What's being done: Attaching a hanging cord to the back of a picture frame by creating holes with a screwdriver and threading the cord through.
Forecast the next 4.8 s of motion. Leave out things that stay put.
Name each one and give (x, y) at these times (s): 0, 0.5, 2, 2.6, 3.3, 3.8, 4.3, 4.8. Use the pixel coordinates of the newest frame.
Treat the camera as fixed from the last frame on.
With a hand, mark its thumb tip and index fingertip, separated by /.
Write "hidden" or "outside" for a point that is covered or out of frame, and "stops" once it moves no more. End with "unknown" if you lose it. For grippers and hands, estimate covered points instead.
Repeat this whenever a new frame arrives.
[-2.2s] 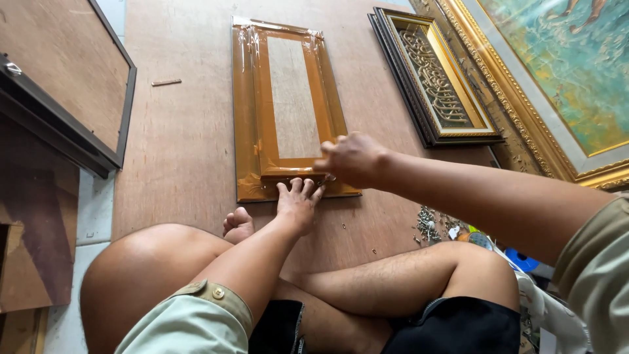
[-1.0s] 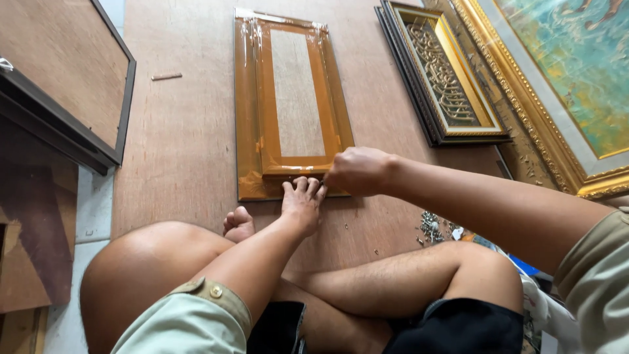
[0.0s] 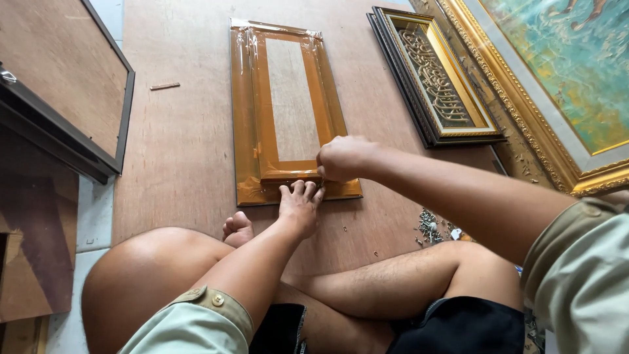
screwdriver with red collar: (323, 178) hidden (310, 152) (316, 169) (318, 168) (318, 171) (317, 174) (317, 177)
left hand: (318, 219)/(321, 189) (319, 220)/(320, 190) (337, 150)/(317, 160) (318, 160)/(307, 170) (318, 163)/(309, 166) (336, 172)/(330, 174) (330, 173)/(329, 176) (311, 174)/(307, 176)
right hand: (319, 170)/(322, 171) (322, 178)/(319, 180) (330, 153)/(328, 161) (328, 184)/(325, 180) (329, 186)/(325, 180) (330, 189)/(331, 186) (330, 189)/(330, 189) (331, 188)/(327, 182)

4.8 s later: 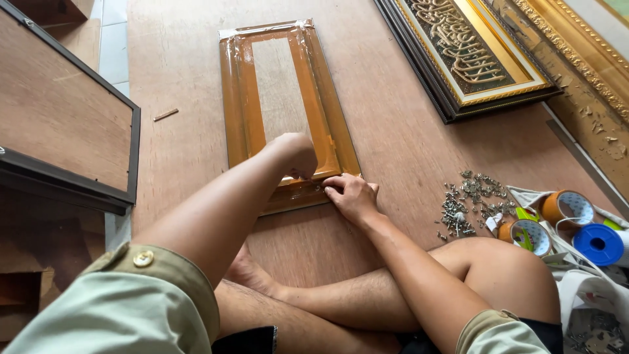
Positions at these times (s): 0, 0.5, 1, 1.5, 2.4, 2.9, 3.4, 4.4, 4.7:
screwdriver with red collar: (311, 178) hidden hidden hidden (298, 168) (288, 171) (291, 169) (335, 176) (316, 182)
left hand: (304, 176)/(300, 179) (330, 183)/(327, 175) (325, 171)/(328, 169) (298, 175)/(312, 165) (299, 170)/(298, 163) (291, 176)/(285, 174) (293, 177)/(289, 175) (334, 195)/(329, 185) (322, 192)/(320, 181)
right hand: (325, 188)/(322, 183) (327, 189)/(330, 187) (326, 187)/(328, 185) (328, 190)/(324, 184) (330, 191)/(327, 182) (327, 190)/(326, 183) (333, 184)/(326, 178) (337, 168)/(335, 166) (386, 143)/(384, 127)

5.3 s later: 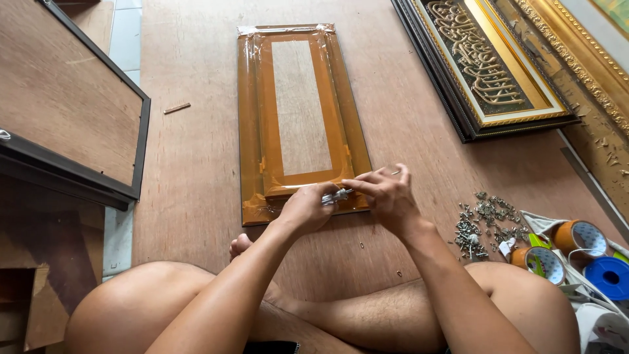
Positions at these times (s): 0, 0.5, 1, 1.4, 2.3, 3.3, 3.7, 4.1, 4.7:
screwdriver with red collar: (339, 196) (351, 184) (364, 171) (380, 191) (359, 211) (369, 207) (364, 208) (364, 208) (409, 193)
left hand: (336, 205)/(339, 192) (345, 197)/(346, 190) (350, 200)/(348, 185) (320, 196)/(316, 184) (316, 209)/(305, 170) (320, 209)/(323, 211) (319, 211)/(324, 211) (322, 211)/(326, 210) (328, 214)/(333, 207)
right hand: (370, 190)/(345, 183) (372, 167)/(365, 170) (345, 179)/(340, 177) (370, 204)/(367, 207) (362, 212)/(360, 219) (371, 209)/(367, 208) (363, 214)/(363, 212) (364, 214)/(364, 211) (407, 198)/(411, 193)

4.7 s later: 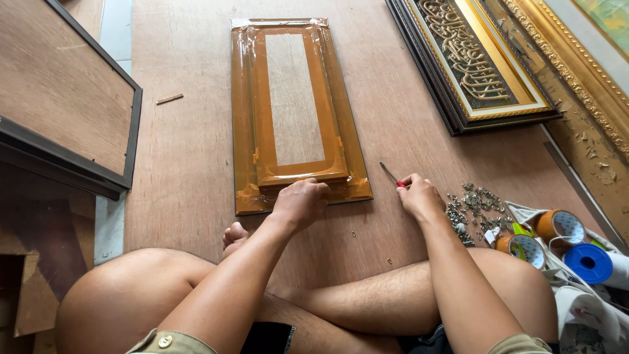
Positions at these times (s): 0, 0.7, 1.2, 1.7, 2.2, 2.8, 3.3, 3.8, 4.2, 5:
brown taped picture frame: (294, 109) (294, 109) (294, 109) (294, 109) (294, 109) (294, 109) (294, 109) (295, 109) (306, 115) (293, 122)
screwdriver with red collar: (401, 185) (424, 199) stops
white hanging cord: hidden hidden (563, 237) (599, 254) (599, 224) (394, 121) (324, 154) (302, 148) (295, 162) (291, 144)
left hand: (322, 204)/(328, 197) (378, 232)/(387, 217) (533, 269)/(546, 256) (518, 235)/(521, 228) (628, 242)/(611, 230) (372, 133)/(369, 139) (271, 162)/(272, 157) (241, 144)/(236, 157) (238, 126)/(240, 125) (209, 168)/(206, 181)
right hand: (399, 189)/(403, 185) (448, 180)/(448, 168) (585, 240)/(571, 222) (580, 245)/(580, 251) (609, 224)/(599, 225) (425, 114)/(418, 117) (374, 164)/(377, 151) (366, 150)/(360, 155) (352, 169)/(346, 182) (364, 130)/(363, 133)

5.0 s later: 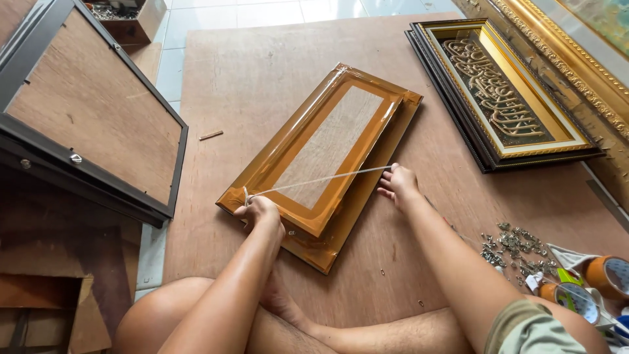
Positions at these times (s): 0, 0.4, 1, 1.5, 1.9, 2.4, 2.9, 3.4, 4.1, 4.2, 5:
brown taped picture frame: (326, 157) (323, 150) (341, 174) (355, 187) (354, 193) (354, 186) stops
white hanging cord: (324, 178) (316, 178) (301, 206) (319, 211) (383, 225) (396, 228) (330, 215) (351, 189) (365, 193) (364, 193) (339, 192)
left hand: (249, 201)/(245, 213) (235, 178)/(222, 193) (238, 157)/(219, 163) (259, 160)/(237, 163) (349, 258)/(376, 230) (359, 250)/(368, 229) (423, 209)/(423, 196) (238, 185)/(233, 192) (269, 178)/(268, 160) (302, 191)/(305, 170) (405, 199)/(404, 226)
right hand: (396, 165)/(393, 167) (377, 156)/(375, 167) (367, 222)/(364, 229) (386, 237)/(389, 259) (451, 246)/(462, 243) (490, 280)/(478, 270) (435, 195)/(427, 193) (469, 195)/(469, 198) (478, 196)/(479, 197) (468, 196)/(468, 196) (408, 201)/(411, 209)

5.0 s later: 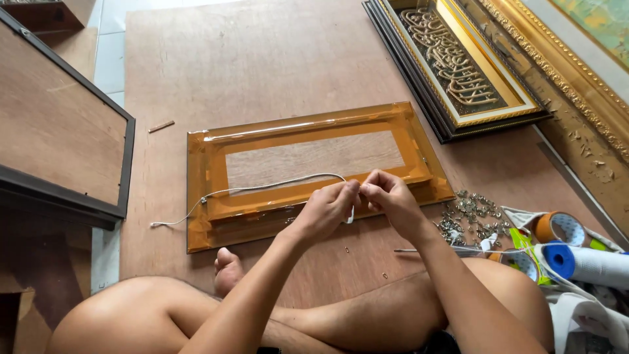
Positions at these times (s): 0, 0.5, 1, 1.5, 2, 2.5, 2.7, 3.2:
white hanging cord: (290, 181) (335, 169) (323, 177) (339, 203) (327, 168) (275, 195) (273, 199) (273, 201)
left hand: (355, 183)/(357, 210) (278, 143)/(303, 137) (282, 177)/(269, 195) (348, 187)/(341, 207) (258, 150)/(260, 168) (354, 196)/(357, 181) (356, 213)/(356, 210) (355, 212)/(349, 210)
right hand: (359, 185)/(364, 193) (375, 185)/(367, 196) (395, 180)/(390, 181) (339, 202)/(341, 205) (408, 179)/(404, 179) (374, 209)/(372, 212) (370, 214)/(370, 216) (367, 222)/(359, 211)

